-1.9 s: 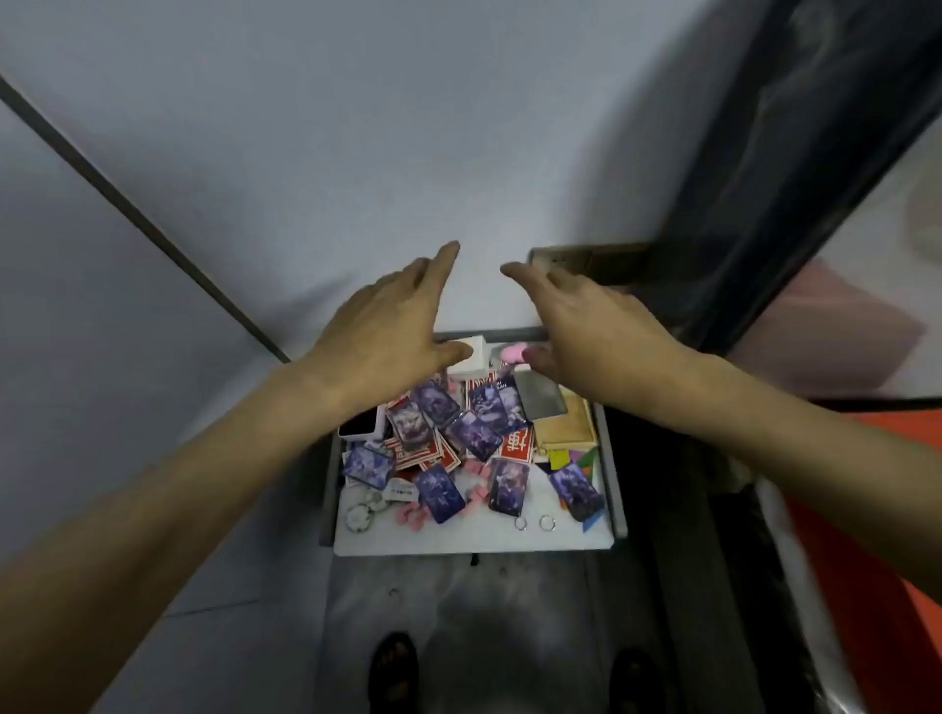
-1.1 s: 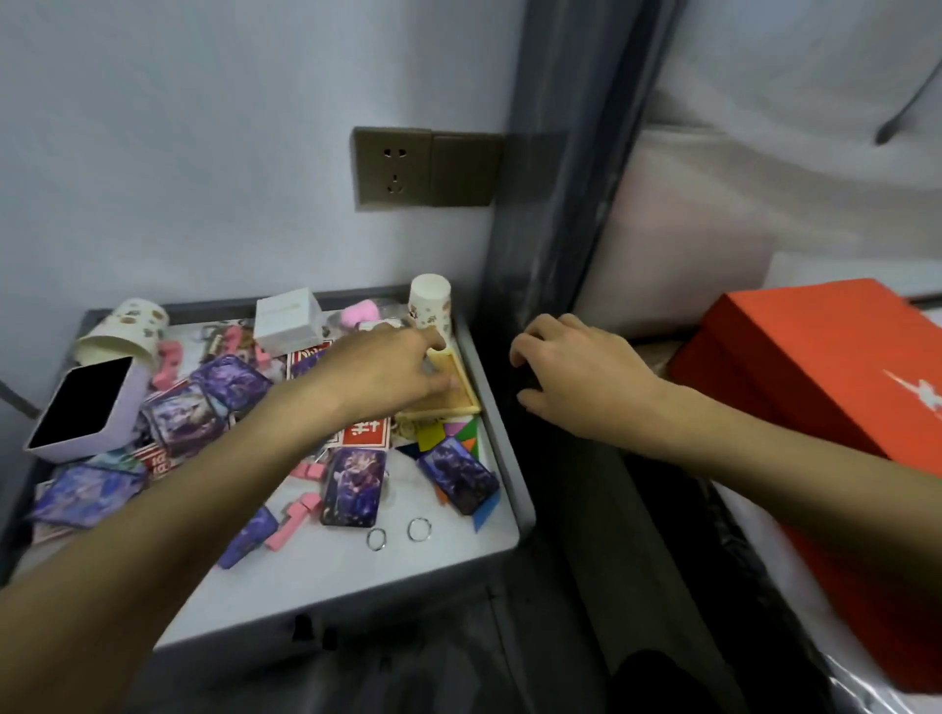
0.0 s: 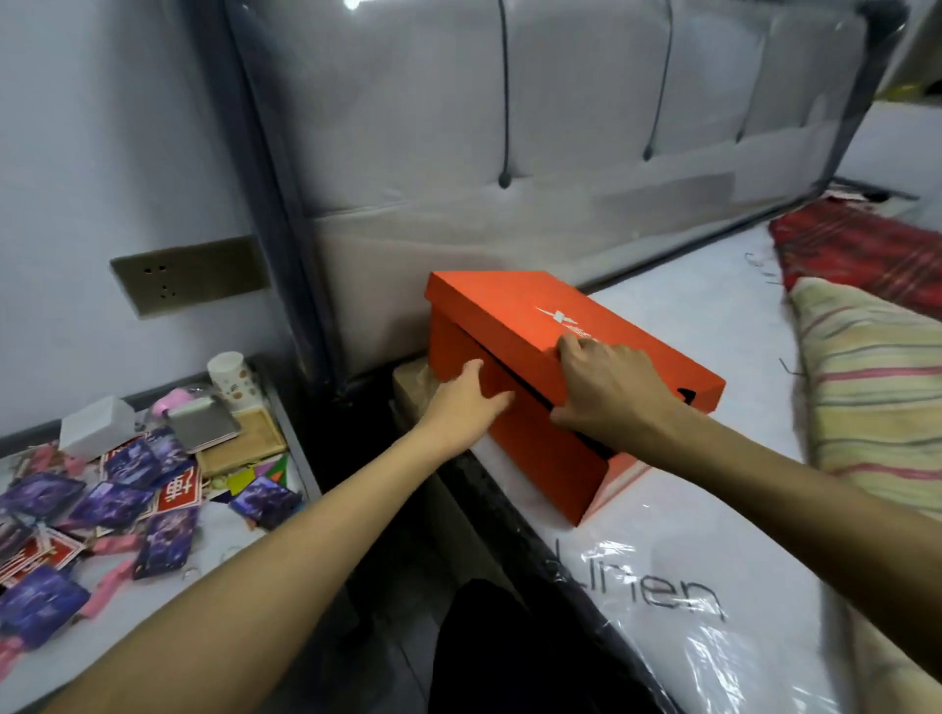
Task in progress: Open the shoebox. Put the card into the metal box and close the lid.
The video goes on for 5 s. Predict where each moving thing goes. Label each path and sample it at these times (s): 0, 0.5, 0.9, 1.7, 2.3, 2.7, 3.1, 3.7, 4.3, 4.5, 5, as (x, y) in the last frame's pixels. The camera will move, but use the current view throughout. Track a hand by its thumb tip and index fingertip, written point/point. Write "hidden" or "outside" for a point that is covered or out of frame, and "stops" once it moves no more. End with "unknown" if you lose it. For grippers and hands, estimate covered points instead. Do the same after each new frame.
orange shoebox: (559, 383) (561, 381) (547, 390) (565, 351) (565, 351) hidden hidden hidden hidden hidden hidden
light blue character card: outside outside outside outside outside outside outside outside (23, 559) (47, 598) outside
dark purple character card: (40, 604) (40, 604) (40, 604) (40, 604) (40, 604) (40, 604) (40, 604) (40, 604) (40, 604) (46, 608) outside
left hand: (522, 390)/(493, 361) (538, 409)/(525, 417) (539, 404)/(528, 396) (404, 415)/(399, 404) outside outside outside outside outside outside outside
right hand: (560, 398)/(574, 354) (803, 254)/(833, 241) (725, 345)/(719, 346) (476, 345)/(484, 342) (56, 511)/(56, 500) outside outside outside (19, 556)/(31, 534) (49, 599)/(72, 574) outside

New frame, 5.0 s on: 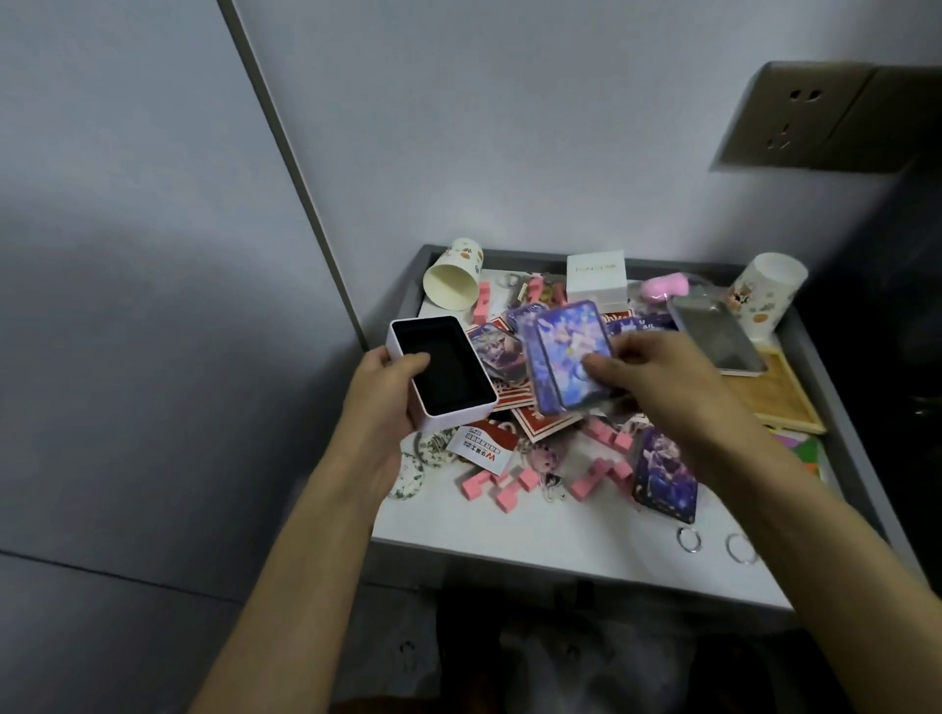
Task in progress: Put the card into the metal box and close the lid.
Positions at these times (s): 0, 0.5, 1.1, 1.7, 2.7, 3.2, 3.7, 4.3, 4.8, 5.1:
white metal box: (443, 369) (488, 368) (481, 373) (433, 363) (380, 351) (396, 352) (399, 351) (431, 358) (498, 362) (510, 359)
light blue character card: (575, 353) (494, 361) (478, 364) (433, 357) (400, 346) (413, 348) (412, 347) (444, 354) hidden hidden
dark purple character card: (549, 364) (475, 367) hidden hidden hidden hidden hidden hidden hidden hidden
pink and purple character card: (499, 347) hidden hidden hidden (555, 328) (540, 331) (526, 321) (551, 295) (509, 350) (503, 355)
purple character card: (530, 321) (530, 321) (530, 321) (530, 321) (530, 321) (529, 315) (517, 311) (502, 304) (479, 339) (483, 336)
left hand: (428, 360)/(426, 346) (468, 355)/(471, 346) (476, 367)/(482, 351) (434, 355)/(440, 347) (399, 339)/(398, 338) (414, 340)/(409, 337) (414, 340)/(409, 340) (443, 341)/(444, 339) (491, 344)/(500, 331) (500, 340)/(506, 327)
right hand: (576, 360)/(575, 375) (509, 357)/(509, 323) (499, 348)/(515, 340) (472, 347)/(477, 358) (555, 322)/(565, 322) (534, 333)/(557, 340) (529, 317)/(546, 318) (543, 281)/(534, 293) (505, 333)/(524, 300) (525, 331)/(519, 326)

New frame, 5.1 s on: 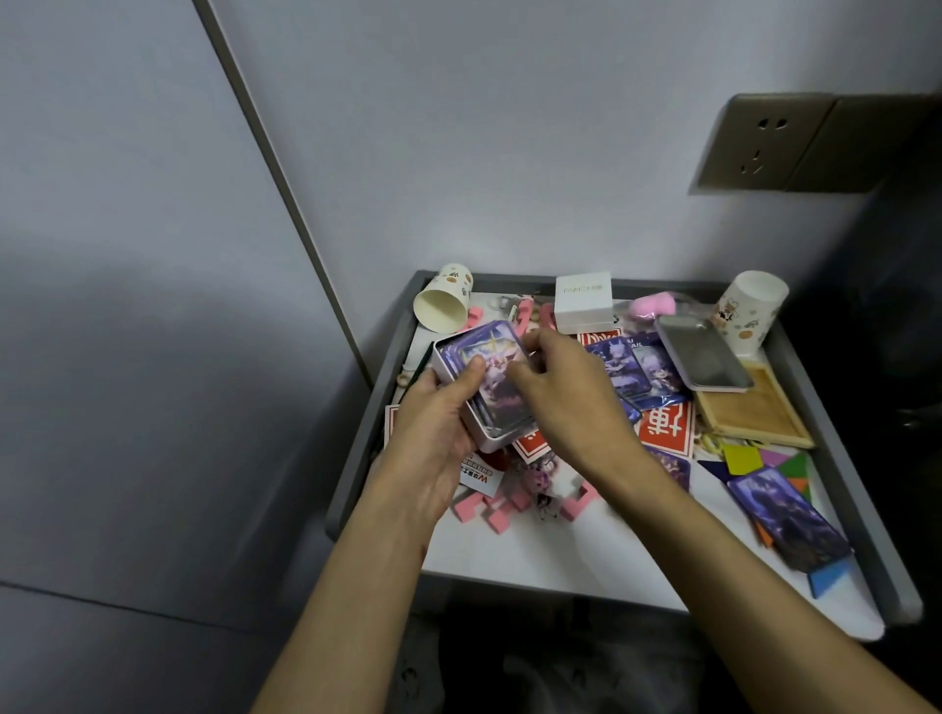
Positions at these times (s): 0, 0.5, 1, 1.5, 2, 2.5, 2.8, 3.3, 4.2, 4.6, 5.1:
white metal box: (487, 386) (491, 387) (490, 380) (501, 381) (537, 403) (542, 402) (539, 403) (597, 426) (531, 392) (523, 396) (539, 404)
pink and purple character card: (492, 377) (491, 377) (490, 374) (501, 374) (538, 395) (543, 394) (539, 396) hidden hidden hidden hidden
purple character card: (598, 403) (591, 399) (583, 394) (636, 384) (648, 479) (646, 472) (655, 446) (623, 376) (524, 382) (518, 387) hidden
dark violet character card: (667, 470) (667, 470) (667, 470) (667, 470) (667, 470) (653, 501) (662, 490) (620, 428) hidden hidden hidden
purple and white character card: (618, 367) (618, 367) (618, 367) (618, 367) (618, 367) (618, 367) (618, 367) (617, 364) (616, 361) (603, 356) (542, 389)
left hand: (486, 363)/(493, 350) (493, 367)/(502, 352) (489, 363)/(490, 354) (500, 365)/(500, 356) (534, 383)/(539, 374) (540, 382)/(544, 375) (536, 384)/(538, 378) (593, 401)/(598, 393) (530, 372)/(534, 368) (523, 378)/(525, 371) (544, 380)/(549, 370)
right hand: (510, 354)/(505, 349) (510, 356)/(511, 340) (600, 416)/(628, 379) (639, 395)/(647, 382) (654, 493)/(682, 473) (651, 487)/(686, 447) (664, 464)/(678, 445) (632, 391)/(636, 358) (616, 386)/(640, 369) (633, 382)/(629, 345) (570, 405)/(573, 359)

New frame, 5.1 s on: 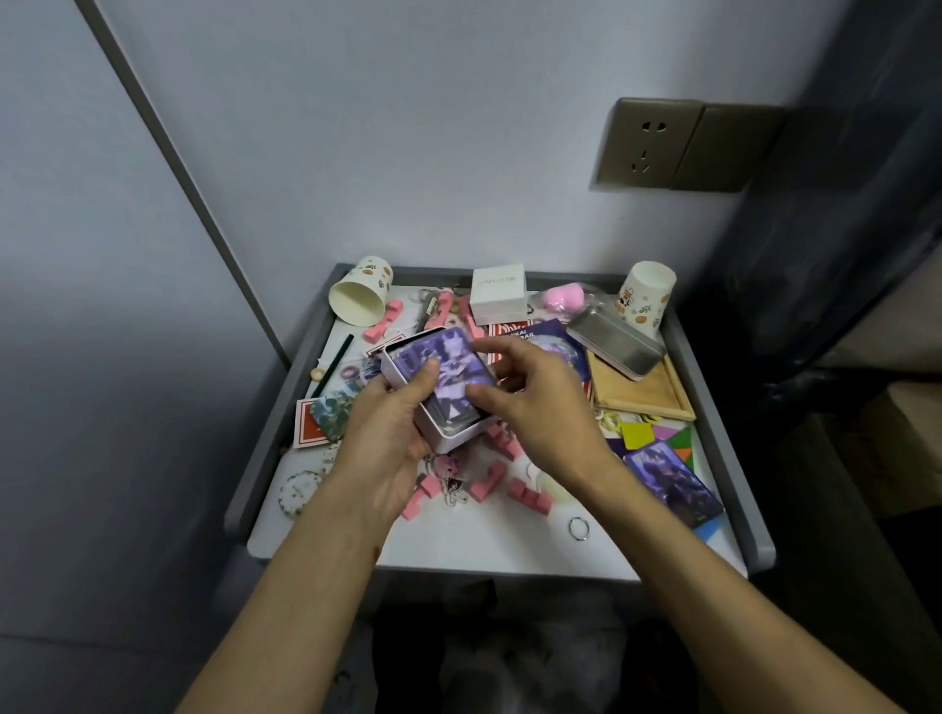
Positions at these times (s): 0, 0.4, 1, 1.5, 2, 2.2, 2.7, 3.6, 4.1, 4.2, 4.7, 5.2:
white metal box: (440, 389) (481, 386) (562, 426) (569, 428) (524, 414) (509, 411) (472, 381) (525, 411) (533, 403) (532, 402) (528, 405) (522, 413)
metal box lid with picture: (615, 342) (615, 342) (615, 342) (615, 342) (615, 342) (615, 342) (593, 323) (556, 372) (541, 378) (540, 379) (538, 386) (528, 398)
purple and white character card: (443, 374) (482, 378) (560, 417) hidden hidden hidden hidden hidden hidden hidden hidden hidden
purple and black character card: (673, 483) (665, 476) (652, 465) (576, 414) (526, 397) (512, 395) (472, 371) hidden hidden hidden hidden hidden
left hand: (443, 365)/(452, 356) (486, 374)/(487, 362) (569, 411)/(568, 402) (576, 404)/(568, 388) (532, 395)/(535, 384) (516, 390)/(517, 379) (474, 365)/(478, 364) (541, 386)/(547, 378) (495, 360)/(549, 368) (496, 359)/(548, 368) (512, 360)/(541, 369) (512, 371)/(517, 362)
right hand: (468, 388)/(471, 344) (567, 393)/(576, 373) (656, 468)/(675, 425) (586, 389)/(586, 355) (534, 402)/(540, 366) (525, 399)/(531, 363) (599, 345)/(607, 331) (536, 407)/(565, 355) (522, 414)/(560, 348) (523, 420)/(560, 347) (525, 435)/(551, 361) (523, 452)/(538, 361)

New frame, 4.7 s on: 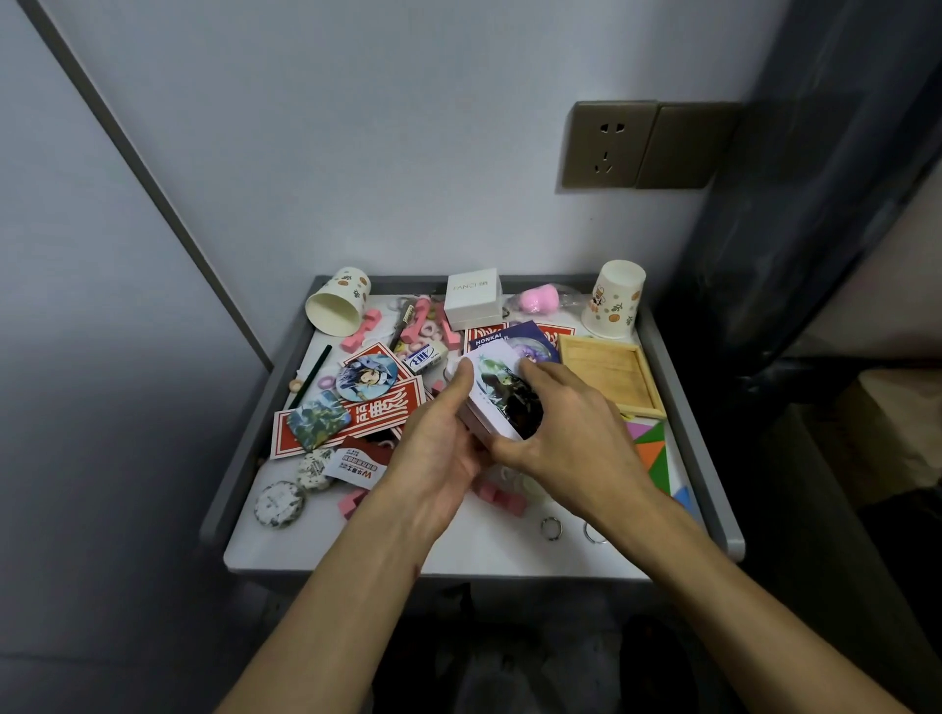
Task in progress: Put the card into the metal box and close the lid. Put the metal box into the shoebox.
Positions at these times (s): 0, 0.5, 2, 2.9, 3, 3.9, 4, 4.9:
white metal box: (493, 408) (487, 416) (479, 411) (489, 429) (518, 428) outside outside outside
metal box lid with picture: (502, 389) (493, 402) (483, 394) (489, 418) (517, 414) outside outside outside
left hand: (474, 364)/(506, 372) (475, 375)/(483, 367) (454, 374)/(457, 370) (452, 355)/(472, 397) (475, 353)/(494, 391) outside outside outside
right hand: (489, 438)/(516, 364) (484, 455)/(502, 364) (520, 382)/(504, 409) (510, 410)/(499, 422) (535, 405)/(522, 420) outside outside outside

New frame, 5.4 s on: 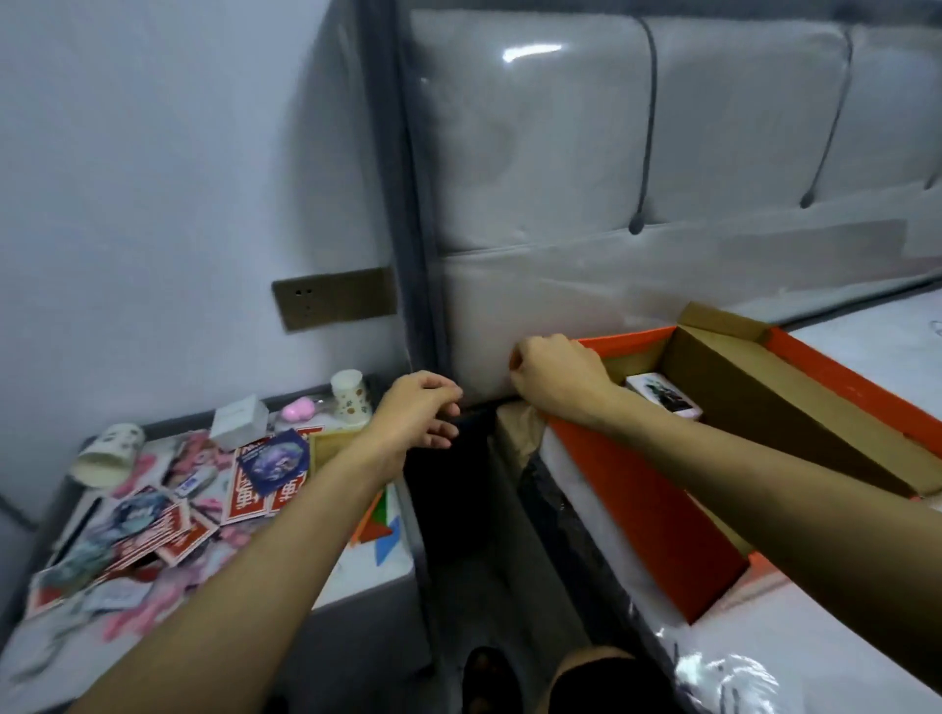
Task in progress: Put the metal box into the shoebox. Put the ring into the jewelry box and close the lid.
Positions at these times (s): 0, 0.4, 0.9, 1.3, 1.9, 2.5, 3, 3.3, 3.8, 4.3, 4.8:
white jewelry box: (238, 421) (238, 421) (239, 418) (233, 417) (250, 501) (241, 476) (254, 475) (270, 481) (272, 480) (257, 475) (235, 474)
larger silver ring: (336, 565) (336, 565) (336, 565) (336, 565) (336, 565) (332, 567) (301, 526) (279, 484) (276, 494) (266, 493) (246, 491)
left hand: (458, 390)/(459, 391) (176, 492)/(183, 485) (121, 489)/(126, 485) (138, 479)/(134, 473) (244, 527)/(251, 481) (234, 509)/(244, 489) (245, 512)/(252, 486) (257, 520)/(262, 487) (257, 517)/(263, 488) (240, 510)/(248, 487) (230, 508)/(235, 489)
right hand: (520, 369)/(520, 365) (289, 485)/(290, 482) (230, 439)/(238, 398) (231, 433)/(237, 390) (256, 506)/(241, 483) (319, 575)/(322, 550) (299, 525)/(302, 521) (284, 485)/(277, 482) (283, 492)/(272, 487) (289, 494)/(283, 486) (290, 590)/(299, 569)

